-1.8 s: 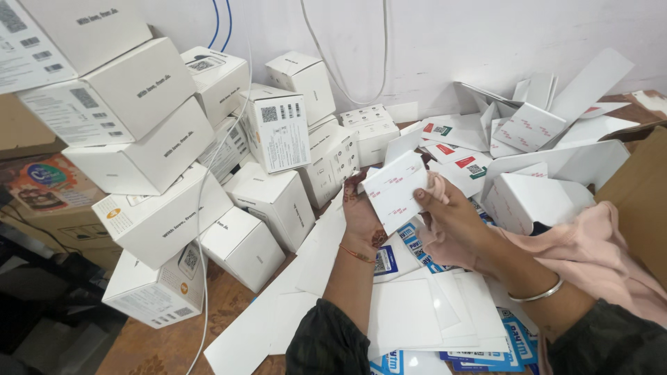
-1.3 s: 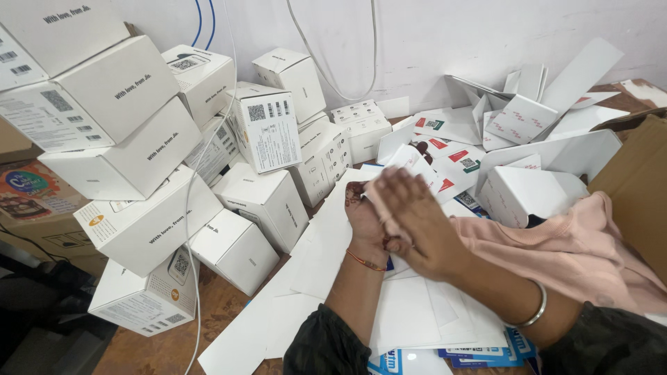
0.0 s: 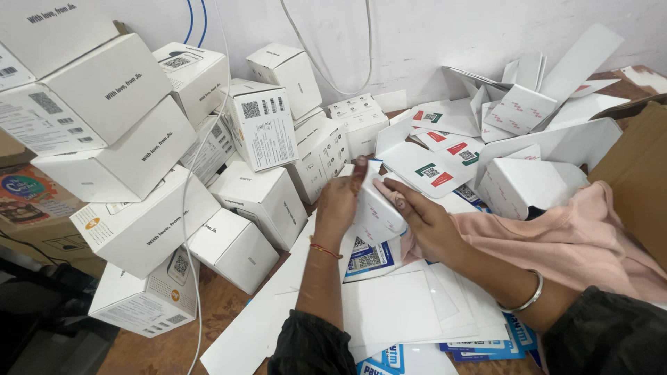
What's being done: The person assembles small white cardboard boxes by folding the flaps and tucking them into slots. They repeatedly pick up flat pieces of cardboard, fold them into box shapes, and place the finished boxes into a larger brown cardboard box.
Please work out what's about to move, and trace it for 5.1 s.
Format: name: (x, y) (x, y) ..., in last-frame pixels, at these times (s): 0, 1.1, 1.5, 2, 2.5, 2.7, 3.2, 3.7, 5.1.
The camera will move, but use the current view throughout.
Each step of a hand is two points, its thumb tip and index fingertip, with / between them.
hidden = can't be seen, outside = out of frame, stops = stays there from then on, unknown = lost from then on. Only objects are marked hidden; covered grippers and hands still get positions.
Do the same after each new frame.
white folded QR code stand: (375, 208) (363, 220) (390, 174) (422, 150) (347, 172) (353, 176) (419, 170) outside outside
left hand: (363, 161)/(359, 199) (323, 161)/(332, 199) (400, 237)/(373, 208) (377, 158)/(331, 115) (270, 172)/(306, 118) (279, 169)/(309, 121) (358, 156)/(394, 133) outside outside
right hand: (396, 201)/(385, 184) (406, 197)/(399, 197) (447, 142)/(407, 162) (484, 147)/(493, 125) (404, 234)/(415, 182) (404, 241)/(411, 186) (484, 256)/(475, 157) outside outside

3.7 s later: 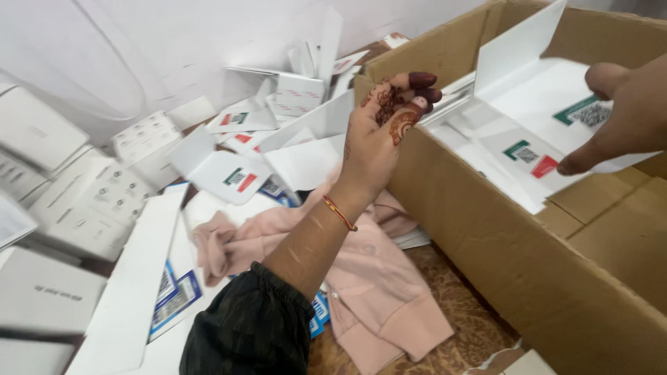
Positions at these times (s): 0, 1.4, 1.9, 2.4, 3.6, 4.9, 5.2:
pink cloth garment: (360, 266) (360, 266) (360, 266) (358, 212) (368, 210) (337, 226) (342, 215)
white folded QR code stand: (552, 99) (516, 150) hidden hidden hidden hidden hidden
white folded QR code stand: (221, 172) (221, 172) (221, 172) (221, 172) (197, 161) (198, 261) (180, 258)
left hand: (422, 95)/(430, 80) (418, 113)/(412, 95) (212, 226)/(209, 218) (213, 235)/(205, 231) (155, 132)/(148, 131) (167, 249)/(175, 222) (166, 254)/(170, 222)
right hand: (568, 184)/(583, 100) (486, 154)/(469, 109) (281, 221)/(278, 194) (217, 245)/(220, 227) (227, 240)/(214, 224) (177, 331)/(165, 298) (184, 300)/(178, 269)

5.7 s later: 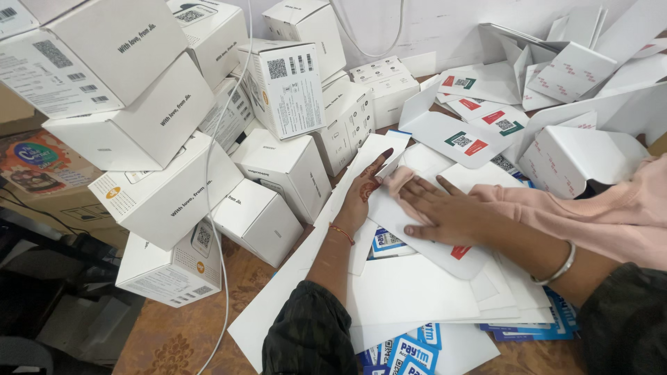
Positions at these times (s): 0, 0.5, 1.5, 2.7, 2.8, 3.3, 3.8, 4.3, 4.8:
pink cloth garment: (589, 219) (604, 224) (607, 224) (606, 227) (609, 226) (590, 222) (615, 218) (598, 219) (601, 226)
white folded QR code stand: (422, 224) (417, 230) (359, 220) (357, 159) (358, 157) (381, 149) (435, 190) (433, 140) (330, 108)
left hand: (376, 182)/(389, 155) (368, 183)/(374, 178) (329, 162)/(355, 170) (294, 152)/(343, 110) (299, 147)/(347, 107) (335, 138)/(392, 124) (419, 186)/(438, 178) (396, 166)/(420, 158) (342, 139)/(349, 134)
right hand: (409, 232)/(401, 195) (459, 263)/(444, 250) (427, 180)/(423, 181) (406, 185)/(426, 185) (412, 183)/(438, 170) (395, 242)/(366, 214) (471, 141)/(487, 91) (406, 221)/(418, 157) (401, 216)/(406, 166)

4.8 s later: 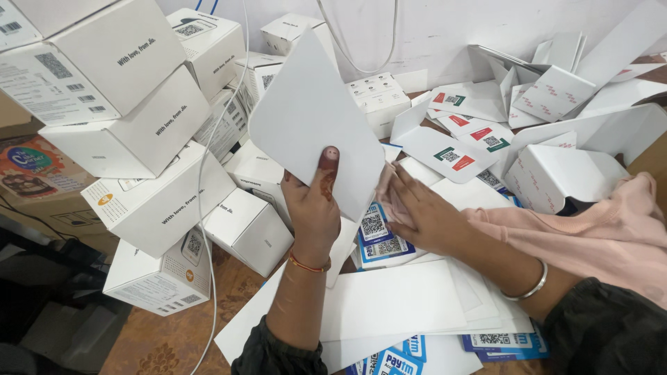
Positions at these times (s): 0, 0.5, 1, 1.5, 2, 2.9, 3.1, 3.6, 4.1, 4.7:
pink cloth garment: (578, 240) (604, 281) (604, 281) (604, 281) (604, 281) (604, 282) (591, 297) (568, 249) (587, 239) (600, 239)
white folded QR code stand: (318, 125) (430, 196) (555, 134) outside outside hidden hidden hidden hidden hidden
left hand: (332, 152)/(339, 147) (448, 228)/(469, 206) (483, 170)/(528, 134) outside outside (445, 196)/(432, 175) (389, 195)/(381, 182) (359, 196)/(360, 178) (372, 187)/(377, 169) (377, 199)/(368, 181)
right hand: (390, 227)/(395, 178) (472, 184)/(464, 170) (626, 226)/(638, 123) outside outside outside (516, 222)/(506, 198) (378, 225)/(378, 200) (389, 221)/(366, 177) (429, 182)/(458, 155)

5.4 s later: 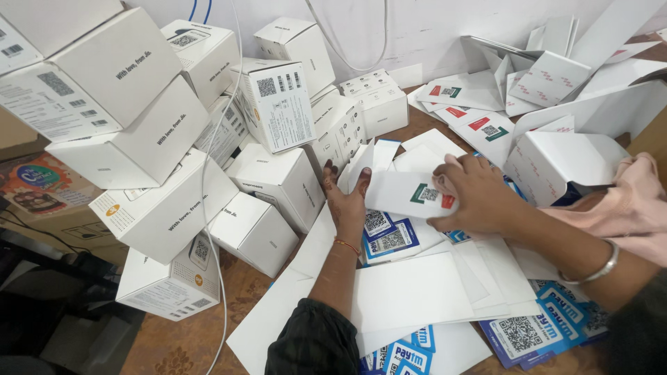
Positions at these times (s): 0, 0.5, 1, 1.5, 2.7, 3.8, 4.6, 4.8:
pink cloth garment: (615, 214) (590, 217) (597, 217) (569, 202) (606, 211) (610, 215) (591, 224) (617, 217)
white folded QR code stand: (401, 193) (404, 201) (413, 210) (417, 205) (393, 201) (359, 166) (375, 157) (395, 155)
left hand: (369, 173)/(332, 162) (364, 178)/(371, 178) (376, 179)/(369, 176) (371, 176)/(365, 169) (345, 169)/(340, 170) (367, 208)/(356, 166) (381, 171)/(382, 161) (335, 156)/(380, 151)
right hand: (435, 228)/(439, 174) (413, 240)/(387, 226) (414, 209)/(412, 182) (463, 88)/(476, 73) (411, 196)/(410, 165) (417, 175)/(416, 165) (414, 231)/(386, 217) (423, 189)/(415, 163)

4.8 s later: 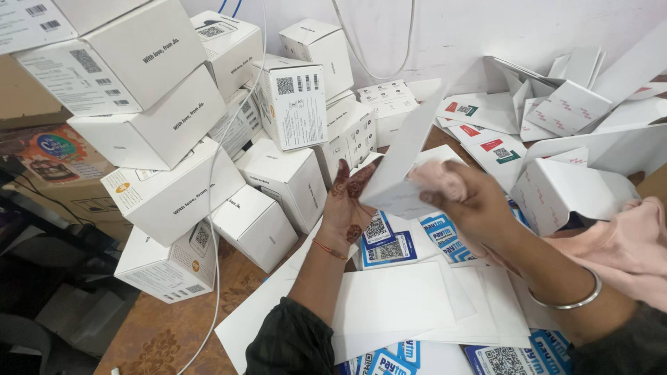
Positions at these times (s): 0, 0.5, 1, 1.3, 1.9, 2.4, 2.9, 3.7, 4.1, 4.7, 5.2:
pink cloth garment: (615, 250) (600, 252) (616, 248) (604, 261) (605, 254) (627, 247) outside stops
white folded QR code stand: (401, 167) (392, 189) (408, 196) (395, 228) (397, 228) (406, 213) (387, 166) outside outside outside outside
left hand: (342, 161)/(387, 161) (362, 188)/(398, 152) (388, 171)/(410, 186) (348, 165)/(381, 191) (363, 177)/(381, 210) (373, 187)/(379, 199) (317, 153)/(346, 157) (643, 103)/(643, 104) outside outside outside
right hand: (425, 203)/(420, 176) (427, 187)/(443, 153) (444, 168)/(436, 149) (404, 207)/(391, 188) (405, 201)/(400, 197) (448, 180)/(452, 170) (424, 203)/(440, 136) outside outside outside outside

